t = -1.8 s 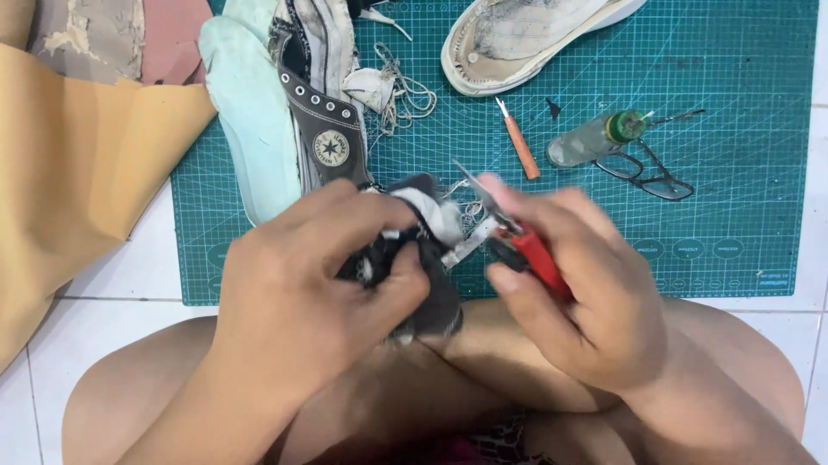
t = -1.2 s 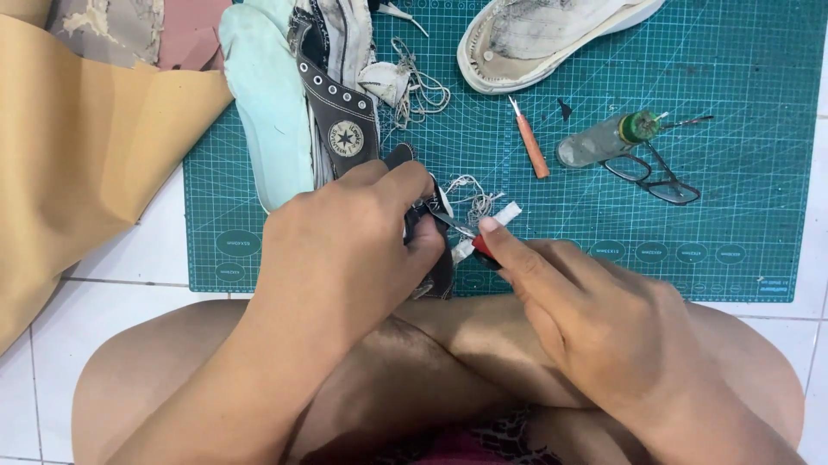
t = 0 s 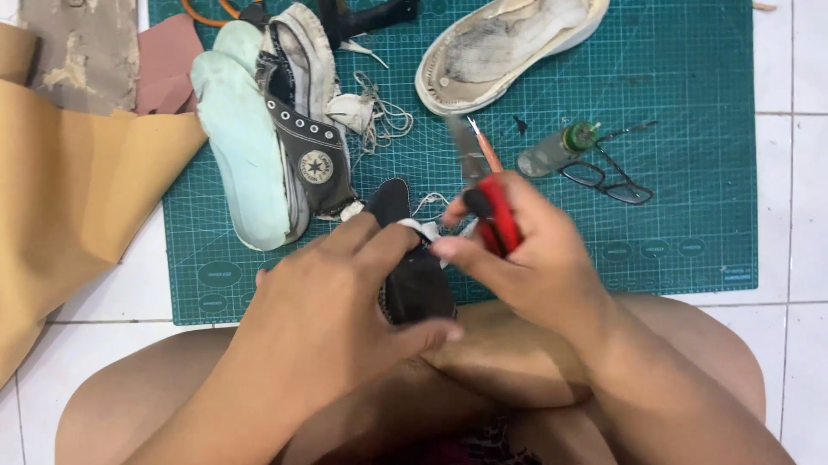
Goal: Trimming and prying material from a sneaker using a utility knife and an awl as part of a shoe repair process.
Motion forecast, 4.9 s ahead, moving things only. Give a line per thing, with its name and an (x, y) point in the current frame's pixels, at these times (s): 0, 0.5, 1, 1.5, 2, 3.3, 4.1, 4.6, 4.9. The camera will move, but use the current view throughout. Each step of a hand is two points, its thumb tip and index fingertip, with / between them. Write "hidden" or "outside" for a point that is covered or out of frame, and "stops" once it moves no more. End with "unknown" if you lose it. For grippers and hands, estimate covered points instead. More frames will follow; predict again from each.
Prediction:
red utility knife: (489, 204) (489, 190) (542, 210) (496, 277) (495, 287) (511, 275) (506, 275) (507, 269) (517, 269)
black canvas sneaker upper: (411, 258) (422, 222) (430, 262) (435, 257) (442, 261) (441, 254) (439, 249) (434, 247) (433, 245)
left hand: (442, 332)/(411, 253) (415, 268)/(424, 272) (388, 271)/(410, 288) (398, 293)/(404, 289) (385, 304)/(417, 293) (414, 309)/(419, 280) (406, 310)/(416, 288) (405, 307)/(414, 275) (410, 300)/(404, 273)
right hand: (441, 245)/(454, 215) (455, 227)/(465, 223) (525, 244)/(522, 229) (577, 303)/(519, 272) (591, 309)/(513, 282) (607, 314)/(526, 263) (607, 307)/(523, 265) (593, 296)/(521, 261) (586, 297)/(533, 254)

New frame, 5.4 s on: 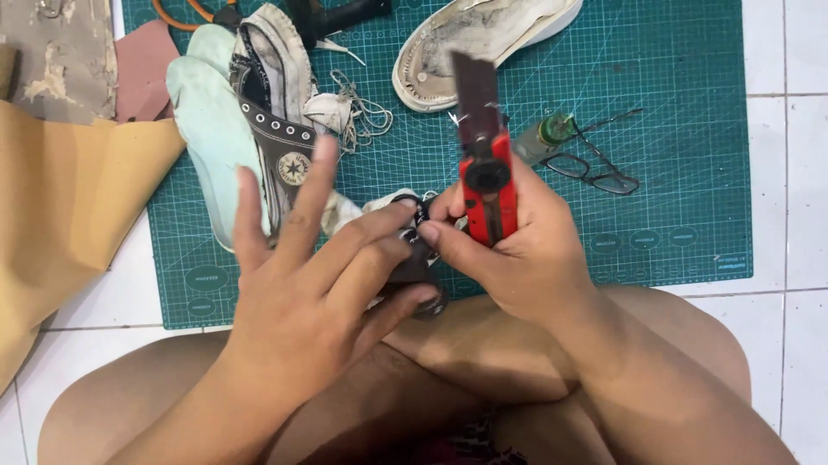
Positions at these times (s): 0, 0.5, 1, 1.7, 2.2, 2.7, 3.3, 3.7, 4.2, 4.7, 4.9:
red utility knife: (486, 172) (502, 138) (474, 156) (499, 144) (446, 213) (403, 222) (398, 217) (472, 217) (469, 225) (499, 179) (515, 160)
black canvas sneaker upper: (409, 252) (412, 235) (405, 222) (404, 233) (343, 194) (346, 209) (346, 200) (340, 201) (365, 279) (387, 264) (390, 250)
left hand: (432, 282)/(400, 245) (423, 252)/(392, 250) (389, 228)/(384, 217) (393, 212)/(405, 193) (330, 208)/(303, 175) (317, 211)/(297, 182) (315, 207)/(294, 177) (314, 209)/(287, 180) (348, 339)/(323, 283) (364, 295)/(363, 315) (361, 296)/(367, 336)
right hand: (427, 229)/(454, 204) (432, 193)/(456, 186) (418, 195)/(441, 188) (427, 190)/(454, 178) (472, 248)/(455, 201) (471, 242)/(411, 236) (456, 248)/(401, 229) (465, 258)/(468, 184) (415, 285)/(429, 247) (442, 242)/(456, 249) (456, 217)/(481, 237)

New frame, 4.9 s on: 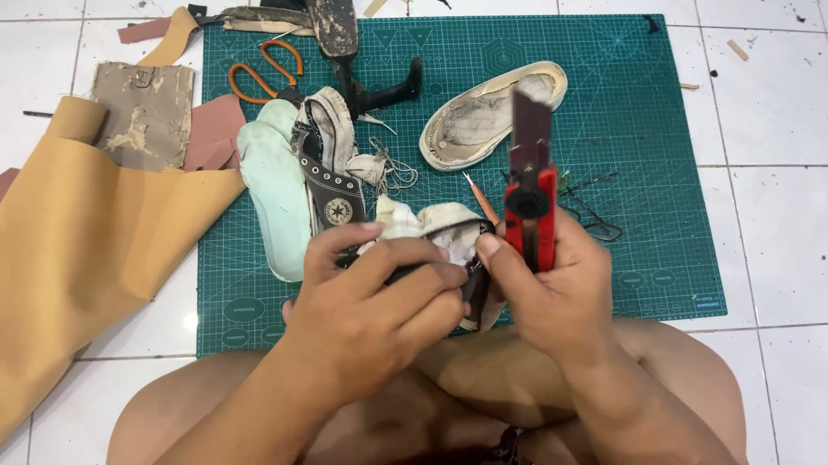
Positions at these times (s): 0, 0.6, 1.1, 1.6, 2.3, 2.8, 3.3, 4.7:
red utility knife: (530, 196) (503, 187) (529, 248) (488, 247) (484, 247) (477, 248) (472, 248) (521, 165)
black canvas sneaker upper: (446, 256) (455, 279) (420, 240) (414, 230) (412, 225) (413, 226) (423, 232) (442, 241)
left hand: (442, 273)/(439, 309) (449, 282)/(428, 281) (415, 258)/(389, 259) (404, 240)/(382, 243) (403, 234)/(390, 234) (402, 238)/(392, 237) (413, 251)/(403, 255) (446, 249)/(437, 271)
right hand: (487, 238)/(507, 253) (469, 239)/(479, 247) (534, 281)/(544, 251) (530, 271)/(518, 243) (535, 273)/(514, 243) (526, 282)/(504, 243) (528, 288)/(503, 247) (467, 240)/(498, 219)

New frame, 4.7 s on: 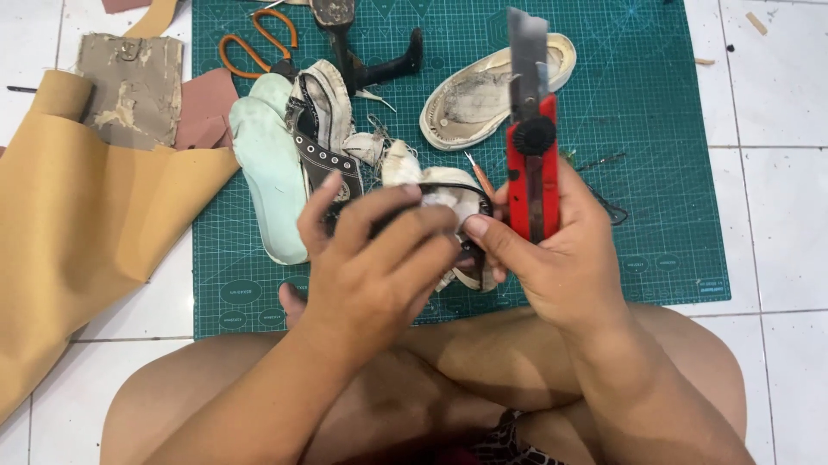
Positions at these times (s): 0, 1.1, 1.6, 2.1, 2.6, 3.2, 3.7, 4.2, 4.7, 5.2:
red utility knife: (532, 142) (485, 216) (478, 221) (476, 227) (485, 224) (540, 135) (467, 197) (463, 198) (464, 200) (458, 194)
black canvas sneaker upper: (446, 222) (411, 195) (409, 199) (413, 198) (421, 199) (408, 202) (385, 202) (396, 222) (399, 237) (405, 231)
left hand: (450, 231)/(441, 253) (402, 208)/(378, 223) (403, 210)/(384, 222) (410, 213)/(396, 225) (414, 218)/(393, 230) (389, 205)/(372, 203) (366, 170)/(347, 174) (380, 194)/(368, 190) (375, 198)/(361, 202) (384, 197)/(369, 196)
right hand: (472, 222)/(506, 200) (521, 238)/(516, 217) (519, 246)/(507, 224) (521, 258)/(503, 227) (540, 267)/(519, 228) (522, 176)/(513, 163) (466, 211)/(457, 205) (469, 222)/(465, 190) (474, 228)/(460, 225) (460, 228)/(456, 213)

